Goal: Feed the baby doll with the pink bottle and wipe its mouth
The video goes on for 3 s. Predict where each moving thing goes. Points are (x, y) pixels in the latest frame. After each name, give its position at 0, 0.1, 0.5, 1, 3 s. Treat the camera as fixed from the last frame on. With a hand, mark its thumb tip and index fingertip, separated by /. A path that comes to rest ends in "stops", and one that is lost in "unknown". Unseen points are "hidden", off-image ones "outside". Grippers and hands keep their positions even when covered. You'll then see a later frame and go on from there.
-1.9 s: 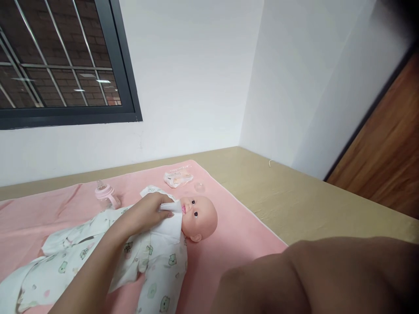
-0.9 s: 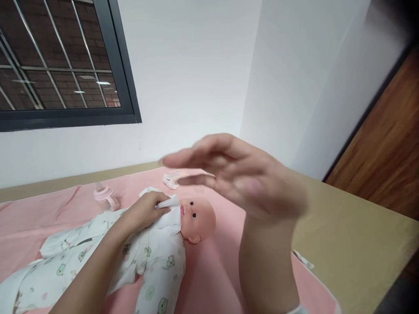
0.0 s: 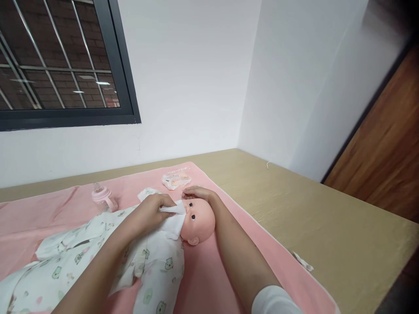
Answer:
white tissue: (174, 214) (175, 213) (174, 209) (165, 201) (177, 164)
left hand: (175, 212)/(172, 220) (175, 211)/(172, 219) (174, 205)/(172, 212) (168, 200)/(166, 205) (84, 183)/(88, 183)
right hand: (181, 193)/(184, 197) (181, 194)/(184, 197) (181, 196)/(188, 198) (182, 197)/(190, 198) (181, 160)/(177, 157)

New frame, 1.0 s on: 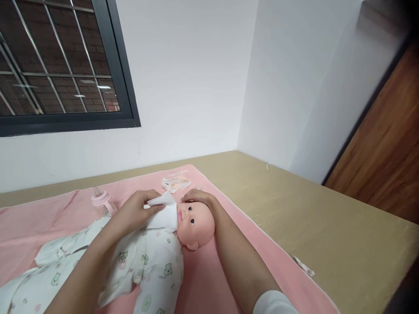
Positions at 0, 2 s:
white tissue: (164, 206) (176, 168)
left hand: (166, 204)/(164, 209) (83, 188)/(88, 188)
right hand: (182, 200)/(189, 201) (179, 164)/(176, 160)

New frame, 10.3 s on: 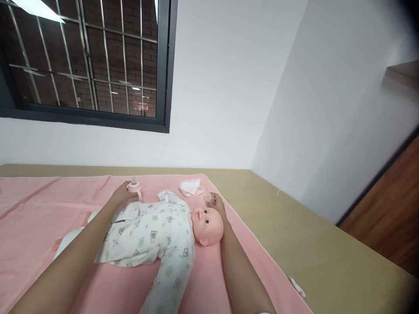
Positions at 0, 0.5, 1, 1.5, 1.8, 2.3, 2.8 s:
pink baby bottle: (134, 191) (148, 182) (159, 191) (157, 193) (157, 193) (176, 180) (209, 196)
clear bottle cap: (209, 201) (198, 175) (174, 179) (171, 182) (170, 183) (191, 172) (214, 185)
left hand: (138, 195)/(135, 186) (149, 188)/(151, 173) (162, 196)/(165, 177) (157, 200)/(161, 184) (156, 201)/(159, 186) (162, 188)/(157, 167) (145, 177)/(135, 195)
right hand: (208, 202)/(209, 194) (196, 178)/(199, 167) (170, 184)/(173, 167) (166, 188)/(169, 171) (165, 191)/(167, 172) (188, 176)/(192, 163) (214, 188)/(213, 178)

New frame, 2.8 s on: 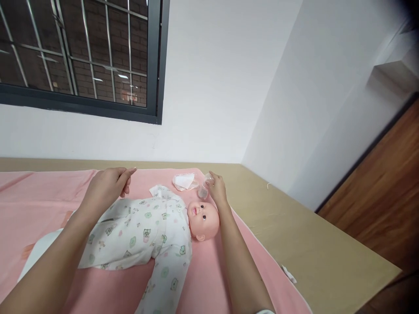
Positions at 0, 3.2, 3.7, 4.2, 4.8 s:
baby doll in white pajamas: (143, 232) (103, 265) (109, 261) stops
right hand: (209, 182)/(209, 171) (169, 305)/(159, 262) (210, 264)/(196, 254) (200, 181)/(213, 172) (200, 179)/(207, 177)

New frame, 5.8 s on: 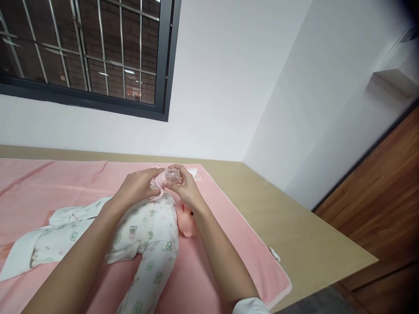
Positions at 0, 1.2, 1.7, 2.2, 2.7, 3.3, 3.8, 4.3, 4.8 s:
pink baby bottle: (159, 182) (120, 178) (123, 184) stops
clear bottle cap: (173, 176) (209, 190) stops
white tissue: (192, 172) (192, 172) (192, 172) (192, 172) (192, 172) (179, 181) stops
pack of wipes: (196, 178) (196, 178) (196, 178) (189, 178) (187, 178) (182, 188) (183, 189) stops
left hand: (156, 188)/(168, 172) (126, 180)/(120, 173) (125, 187)/(116, 178) (122, 186)/(112, 176) (118, 182)/(104, 170) (119, 175)/(105, 165) (119, 172)/(103, 162) unknown
right hand: (162, 183)/(168, 170) (208, 192)/(212, 184) (209, 185)/(211, 180) (196, 188)/(193, 182) (195, 186)/(192, 179) (194, 194)/(190, 187) (200, 197)/(195, 189) (203, 179)/(199, 180) (206, 196)/(197, 194)

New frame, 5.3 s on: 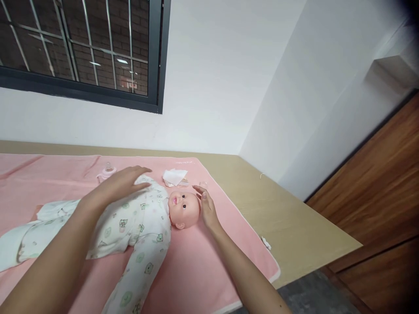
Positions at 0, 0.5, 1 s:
left hand: (149, 183)/(150, 171) (113, 167)/(101, 162) (186, 181)/(179, 187)

